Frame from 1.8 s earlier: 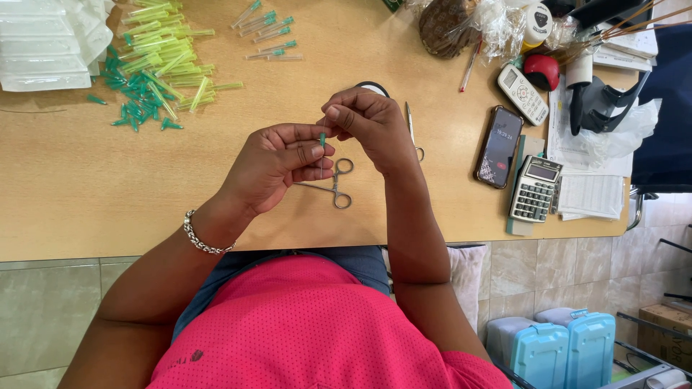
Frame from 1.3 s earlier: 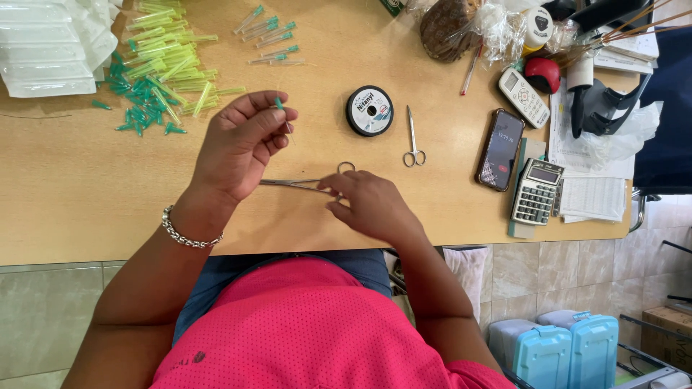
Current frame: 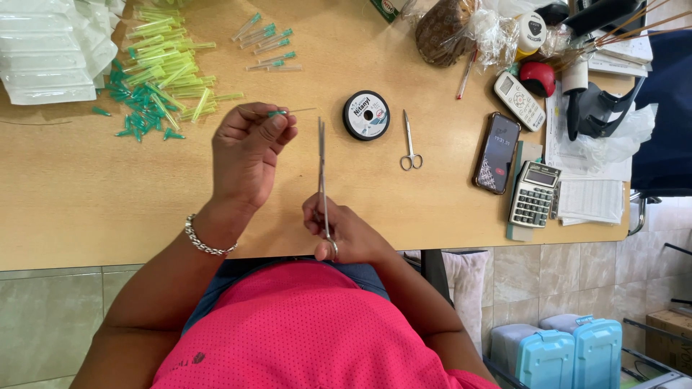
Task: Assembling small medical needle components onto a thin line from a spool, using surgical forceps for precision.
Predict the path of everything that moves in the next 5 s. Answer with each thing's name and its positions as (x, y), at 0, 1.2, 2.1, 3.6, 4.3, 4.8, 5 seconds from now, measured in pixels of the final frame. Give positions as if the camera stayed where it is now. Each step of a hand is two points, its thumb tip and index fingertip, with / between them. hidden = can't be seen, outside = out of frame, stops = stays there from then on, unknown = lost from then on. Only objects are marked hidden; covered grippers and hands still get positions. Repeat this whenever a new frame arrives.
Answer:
steel surgical forceps: (322, 186) (322, 170) (323, 165) (336, 188) stops
green plastic needle hub: (277, 113) (308, 128) (314, 121) (323, 128) hidden hidden hidden
thin metal needle: (302, 109) (330, 125) (334, 120) (337, 125) hidden hidden hidden
left hand: (282, 116)/(272, 110) (305, 126)/(310, 130) (313, 119)/(314, 123) (315, 125)/(322, 127) (222, 100)/(227, 101) (175, 83)/(177, 77) (278, 109)/(282, 96)
right hand: (317, 258)/(307, 219) (318, 229)/(322, 231) (304, 227)/(319, 222) (378, 143)/(390, 130) (486, 129)/(487, 135) (465, 125)/(468, 124) (366, 119)/(372, 123)

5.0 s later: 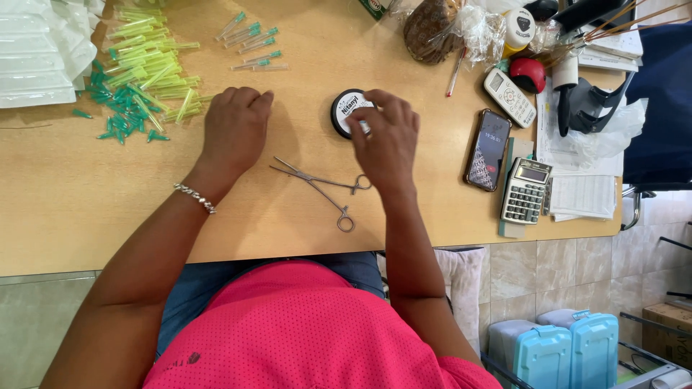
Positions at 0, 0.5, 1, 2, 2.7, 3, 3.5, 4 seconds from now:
left hand: (264, 109)/(269, 96) (307, 150)/(302, 155) (306, 161)/(307, 155) (313, 173)/(314, 165) stops
right hand: (353, 119)/(359, 122) (316, 151)/(323, 155) (330, 161)/(332, 155) (320, 148)/(322, 153) (314, 147)/(317, 153) stops

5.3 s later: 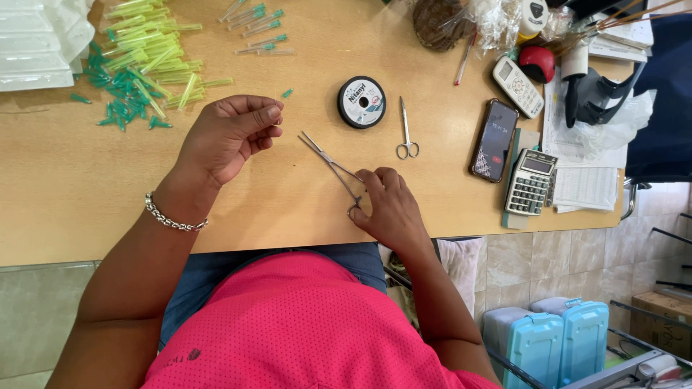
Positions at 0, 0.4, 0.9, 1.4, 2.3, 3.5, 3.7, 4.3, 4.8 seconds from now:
steel surgical forceps: (339, 172) (354, 177) (354, 184) (332, 170) (338, 167) stops
length of thin yellow line: hidden hidden hidden hidden hidden (347, 125) (359, 111) (395, 66) (343, 113)
left hand: (279, 112)/(278, 109) (285, 110)/(284, 108) (289, 108)/(283, 96) (322, 141)/(318, 133) (327, 143)/(328, 139) (321, 141)/(322, 142) (321, 137)/(320, 137) (321, 142)/(323, 143) (323, 146)/(319, 142)
right hand: (360, 215)/(360, 175) (373, 217)/(377, 182) (362, 224)/(375, 199) (379, 238)/(312, 225) (383, 243)/(323, 228) (371, 230)/(332, 230) (379, 240)/(318, 229) (394, 230)/(314, 227) (396, 235)/(318, 230)

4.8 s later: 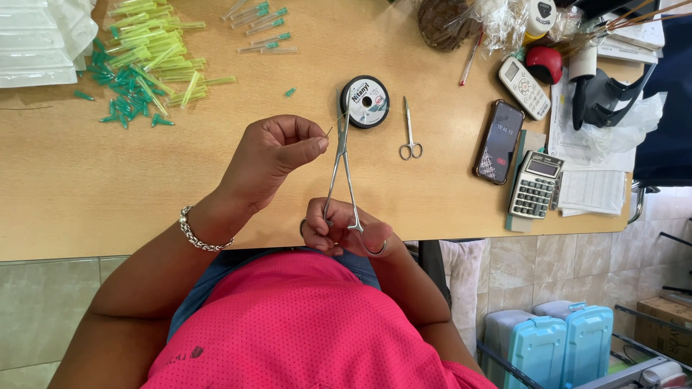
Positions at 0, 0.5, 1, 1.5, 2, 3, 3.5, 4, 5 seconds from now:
steel surgical forceps: (342, 164) (339, 163) (341, 163) (342, 158) (334, 186) (339, 184) (336, 183) (335, 183) (306, 161)
thin metal needle: (330, 130) (331, 135) (330, 134) (327, 131) (309, 126) (307, 135) (306, 136) (307, 137) hidden
length of thin yellow line: (348, 111) (392, 112) (347, 98) (342, 75) hidden hidden hidden hidden hidden
left hand: (327, 145)/(323, 140) (331, 149)/(326, 145) (329, 146)/(323, 145) (326, 142)/(321, 140) (302, 133)/(306, 125) (297, 146)/(305, 135) (297, 146)/(305, 136) (299, 146)/(306, 137) (295, 142)/(299, 138)
right hand: (400, 235)/(321, 229) (394, 233)/(317, 230) (381, 234)/(326, 230) (384, 223)/(333, 228) (357, 255)/(345, 238) (343, 246)/(354, 235) (335, 242)/(352, 234) (334, 243)/(353, 234) (351, 192)/(353, 184)

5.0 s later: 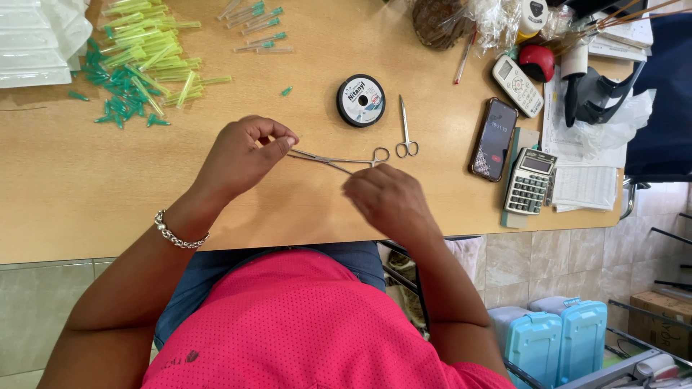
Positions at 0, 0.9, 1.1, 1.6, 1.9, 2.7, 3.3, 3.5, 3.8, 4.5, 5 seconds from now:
length of thin yellow line: hidden (319, 164) (318, 162) (295, 134) (316, 166) (306, 174) (294, 130) (313, 163) (297, 139) (309, 142) (303, 163)
left hand: (291, 144)/(295, 140) (313, 179)/(321, 180) (311, 179)/(324, 175) (297, 139)/(302, 127) (303, 176)/(311, 165) (299, 175)/(307, 169) (297, 145)/(302, 137) (304, 170)/(311, 169) (301, 155)/(306, 141) (305, 154)/(323, 146) (302, 174)/(294, 139)
right hand: (348, 192)/(349, 184) (330, 159)/(326, 164) (331, 158)/(324, 160) (311, 167)/(304, 167) (322, 152)/(317, 149) (325, 151)/(318, 151) (308, 166)/(305, 163) (321, 159)/(316, 154) (316, 154)/(310, 153) (324, 148)/(321, 157) (319, 179)/(317, 133)

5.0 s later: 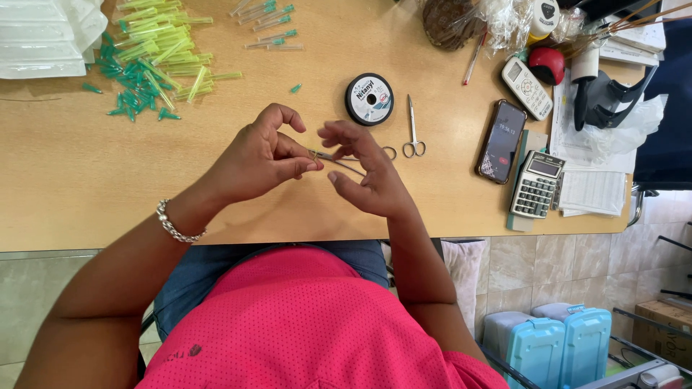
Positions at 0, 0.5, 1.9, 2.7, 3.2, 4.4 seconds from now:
length of thin yellow line: (314, 159) (311, 172) (308, 153) (340, 127) (360, 122) (332, 150)
clear plastic needle cap: (285, 48) (285, 48) (285, 48) (285, 48) (334, 83) (328, 141)
left hand: (312, 170)/(305, 135) (308, 191)/(318, 137) (309, 155)/(307, 154) (301, 79)/(303, 76) (331, 82)/(330, 81) (330, 145)/(322, 148)
right hand: (329, 175)/(329, 129) (311, 185)/(306, 165) (308, 158)/(306, 137) (348, 131)/(346, 127) (368, 123)/(368, 122) (335, 156)/(338, 141)

